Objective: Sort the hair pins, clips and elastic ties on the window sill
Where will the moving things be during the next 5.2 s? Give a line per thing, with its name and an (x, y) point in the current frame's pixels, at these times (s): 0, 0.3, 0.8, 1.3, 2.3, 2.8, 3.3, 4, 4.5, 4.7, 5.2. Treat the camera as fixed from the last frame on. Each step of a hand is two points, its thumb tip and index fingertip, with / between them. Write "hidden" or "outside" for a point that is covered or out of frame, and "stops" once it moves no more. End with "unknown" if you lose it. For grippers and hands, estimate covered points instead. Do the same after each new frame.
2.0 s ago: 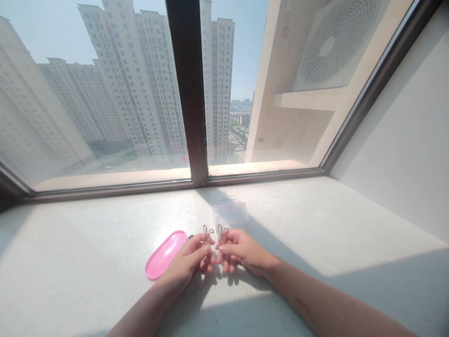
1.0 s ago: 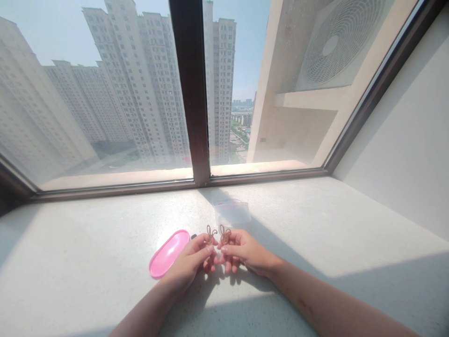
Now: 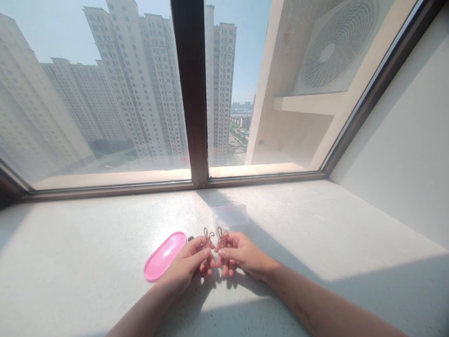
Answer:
gold bow-shaped hair clip: (208, 237) (208, 237) (208, 237) (207, 238) (208, 239) (208, 239) (208, 238) (207, 238) (216, 249) (216, 248) (217, 253)
gold bow-shaped hair clip: (222, 236) (221, 237) (221, 237) (222, 236) (222, 235) (222, 235) (223, 235) (223, 238) (220, 250) (220, 246) (221, 251)
left hand: (213, 248)/(213, 252) (213, 247)/(213, 252) (213, 248)/(211, 254) (214, 249)/(212, 255) (214, 249)/(211, 254) (214, 249)/(210, 255) (213, 249)/(211, 255) (207, 245)/(209, 255) (213, 251)/(211, 277) (214, 252)/(213, 277) (218, 259)/(216, 278)
right hand: (216, 254)/(215, 252) (216, 254)/(216, 253) (217, 255)/(216, 253) (217, 254)/(218, 253) (217, 251)/(216, 251) (217, 252)/(217, 251) (217, 252)/(217, 251) (216, 254)/(216, 242) (212, 270)/(210, 232) (213, 268)/(210, 233) (217, 276)/(207, 238)

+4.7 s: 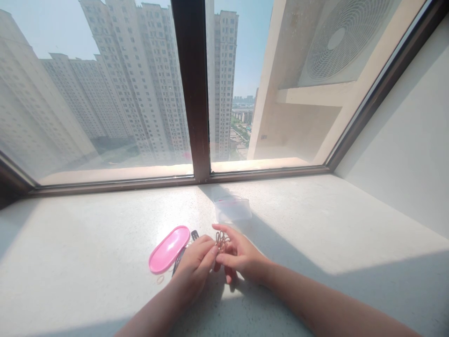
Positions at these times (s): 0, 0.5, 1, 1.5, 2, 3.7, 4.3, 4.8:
clear plastic box with pink-handled lid: (233, 211) (233, 211) (233, 211) (233, 211) (233, 211) hidden (236, 221) (236, 221)
left hand: (217, 245)/(216, 269) (221, 252)/(219, 271) (215, 249)/(216, 264) (213, 244)/(210, 261) unknown
right hand: (217, 260)/(213, 227) (221, 268)/(210, 231) (215, 267)/(211, 237) (217, 251)/(221, 248) (218, 242)/(215, 241) unknown

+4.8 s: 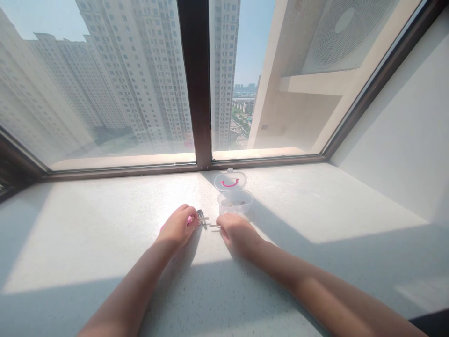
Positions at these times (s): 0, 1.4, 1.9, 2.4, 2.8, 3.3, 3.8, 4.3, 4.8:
slim gold hair clip: (202, 220) (203, 214) (216, 221) (216, 221) (218, 222) stops
slim gold hair clip: (215, 226) (225, 229) (228, 227) (229, 222) (228, 223) stops
left hand: (198, 220)/(196, 223) (208, 217)/(205, 224) (223, 230)/(218, 231) (223, 231)/(217, 232) (225, 231)/(218, 231) (224, 235)/(218, 235) stops
right hand: (225, 230)/(221, 231) (225, 244)/(221, 236) (226, 240)/(226, 237) (225, 233)/(229, 235) (226, 234)/(230, 236) (225, 239)/(226, 238) stops

